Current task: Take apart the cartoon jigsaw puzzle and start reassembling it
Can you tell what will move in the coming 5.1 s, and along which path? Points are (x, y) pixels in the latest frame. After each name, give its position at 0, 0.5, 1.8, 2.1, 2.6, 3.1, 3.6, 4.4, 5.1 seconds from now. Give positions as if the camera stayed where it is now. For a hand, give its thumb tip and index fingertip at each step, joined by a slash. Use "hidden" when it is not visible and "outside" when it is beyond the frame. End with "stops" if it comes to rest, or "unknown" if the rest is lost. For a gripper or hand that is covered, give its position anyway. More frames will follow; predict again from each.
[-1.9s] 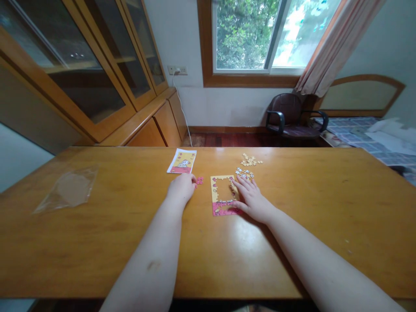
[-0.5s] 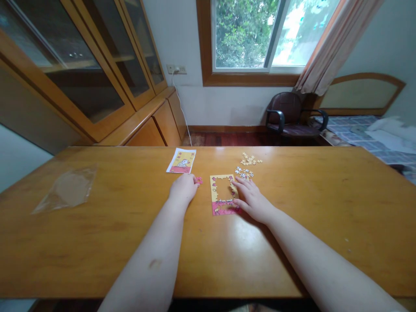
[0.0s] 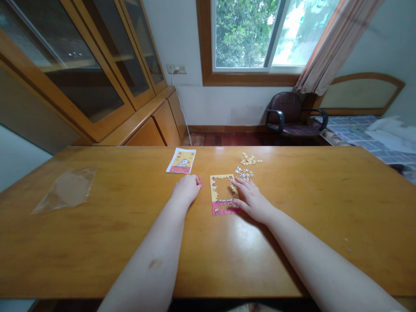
pink puzzle piece: (202, 185) (212, 182) (233, 190) (233, 190) (221, 206) stops
left hand: (200, 186)/(200, 187) (210, 186)/(211, 184) (230, 190)/(231, 193) (228, 189)/(228, 191) (213, 203)/(208, 203) (215, 206)/(209, 204) (215, 206)/(209, 204) (199, 183)/(195, 188) (201, 195)/(200, 194)
right hand: (233, 200)/(231, 182) (233, 200)/(230, 185) (238, 193)/(236, 194) (238, 193)/(236, 194) (226, 208)/(227, 208) (225, 208)/(225, 208) (226, 208)/(225, 208) (229, 205)/(226, 203) (233, 199)/(230, 200)

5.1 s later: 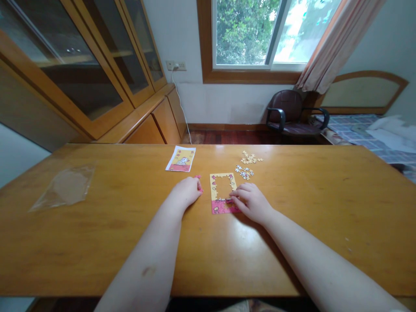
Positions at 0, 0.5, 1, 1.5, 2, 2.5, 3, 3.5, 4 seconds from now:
pink puzzle piece: (201, 191) (207, 191) (225, 199) (226, 202) stops
left hand: (200, 193)/(200, 192) (206, 193)/(204, 192) (225, 200)/(222, 198) (223, 200)/(221, 197) (218, 205)/(217, 203) (219, 205)/(217, 204) (215, 191)/(213, 192) (198, 177)/(198, 176) (201, 182)/(198, 186)
right hand: (233, 198)/(230, 198) (233, 198)/(231, 198) (230, 202)/(229, 199) (230, 204)/(229, 202) (230, 207)/(231, 206) (231, 209)/(228, 210) (230, 209)/(227, 209) (231, 205)/(230, 206) (233, 198)/(232, 202)

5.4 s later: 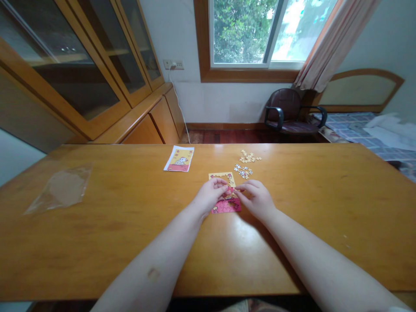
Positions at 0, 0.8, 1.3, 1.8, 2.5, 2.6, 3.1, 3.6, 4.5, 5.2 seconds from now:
pink puzzle piece: (231, 189) (230, 203) stops
left hand: (230, 187)/(227, 185) (222, 201)/(224, 202) (221, 205)/(228, 208) (223, 207)/(228, 209) (228, 206)/(225, 210) (228, 205)/(225, 210) (228, 200)/(229, 193) (222, 206)/(215, 173) (220, 183)/(214, 168) (220, 183)/(215, 169)
right hand: (236, 192)/(235, 192) (236, 204)/(236, 206) (236, 204)/(237, 207) (238, 204)/(237, 208) (235, 206)/(239, 212) (236, 205)/(239, 211) (236, 200)/(237, 203) (241, 189)/(240, 177) (238, 190)/(239, 174) (245, 184)/(239, 185)

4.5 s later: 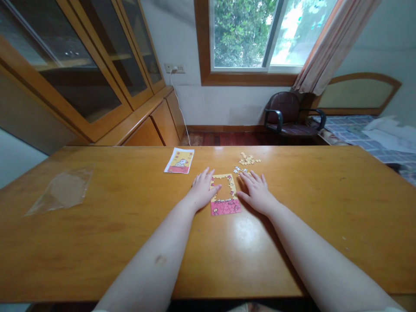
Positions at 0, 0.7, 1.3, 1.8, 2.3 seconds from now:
white and yellow patterned puzzle piece: hidden (243, 179) (245, 187) (243, 194) (242, 199)
right hand: (237, 192)/(239, 176) (245, 186)/(238, 187) (244, 189)/(245, 190) (245, 194)/(245, 193) (245, 201)/(245, 199)

